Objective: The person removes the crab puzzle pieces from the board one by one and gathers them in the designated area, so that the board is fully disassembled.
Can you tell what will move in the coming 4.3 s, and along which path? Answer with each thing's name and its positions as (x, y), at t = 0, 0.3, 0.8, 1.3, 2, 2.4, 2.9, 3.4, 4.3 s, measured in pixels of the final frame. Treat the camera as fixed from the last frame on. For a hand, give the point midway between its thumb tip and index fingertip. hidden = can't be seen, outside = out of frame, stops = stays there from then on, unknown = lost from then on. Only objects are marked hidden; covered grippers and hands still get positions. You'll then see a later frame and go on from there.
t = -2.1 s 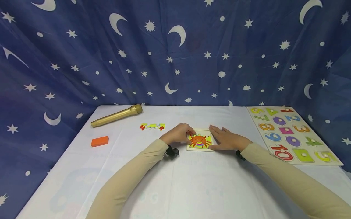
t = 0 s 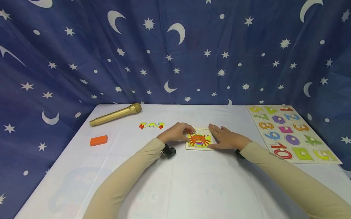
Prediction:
yellow crab puzzle piece with orange leg: (191, 137) (191, 137) (191, 136) (192, 136) (191, 135) (189, 134) (174, 132) (156, 134) (140, 133)
left hand: (192, 137) (191, 137) (191, 138) (191, 138) (190, 137) (187, 134) (172, 132) (154, 133) (137, 133)

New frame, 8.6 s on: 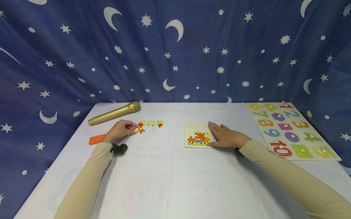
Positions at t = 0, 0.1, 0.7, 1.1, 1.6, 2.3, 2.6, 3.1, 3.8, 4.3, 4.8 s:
left hand: (136, 130) (136, 130) (137, 130) (144, 126) (171, 127) (196, 134) (197, 135) (197, 135) (197, 136) (199, 134) (200, 134)

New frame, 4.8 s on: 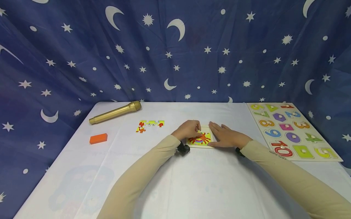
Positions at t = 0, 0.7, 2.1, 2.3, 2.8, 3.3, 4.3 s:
orange crab body puzzle piece: (200, 136) (200, 135) (200, 134) (200, 135) (200, 135) (199, 134) (166, 125)
left hand: (200, 134) (201, 133) (197, 134) (198, 134) (197, 134) (197, 133) (164, 124)

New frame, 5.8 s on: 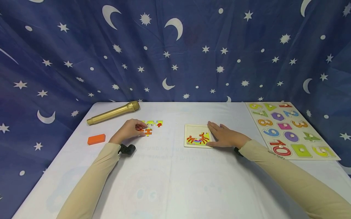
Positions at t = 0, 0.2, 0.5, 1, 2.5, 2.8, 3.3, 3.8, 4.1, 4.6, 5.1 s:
left hand: (146, 131) (146, 131) (146, 131) (146, 131) (170, 125) (186, 127) (200, 132) (202, 136) stops

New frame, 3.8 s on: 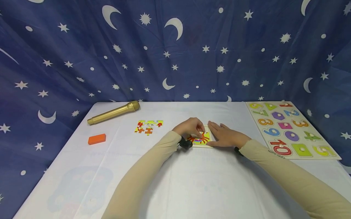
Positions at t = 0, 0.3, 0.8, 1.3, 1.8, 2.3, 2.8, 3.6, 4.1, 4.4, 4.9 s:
yellow crab puzzle piece with orange edge: (206, 135) (206, 135) (206, 135) (206, 134) (206, 134) (206, 134) (204, 132) (171, 124) (159, 129) stops
left hand: (203, 136) (203, 136) (203, 136) (203, 135) (202, 135) (203, 134) (202, 133) (169, 124) (156, 129) stops

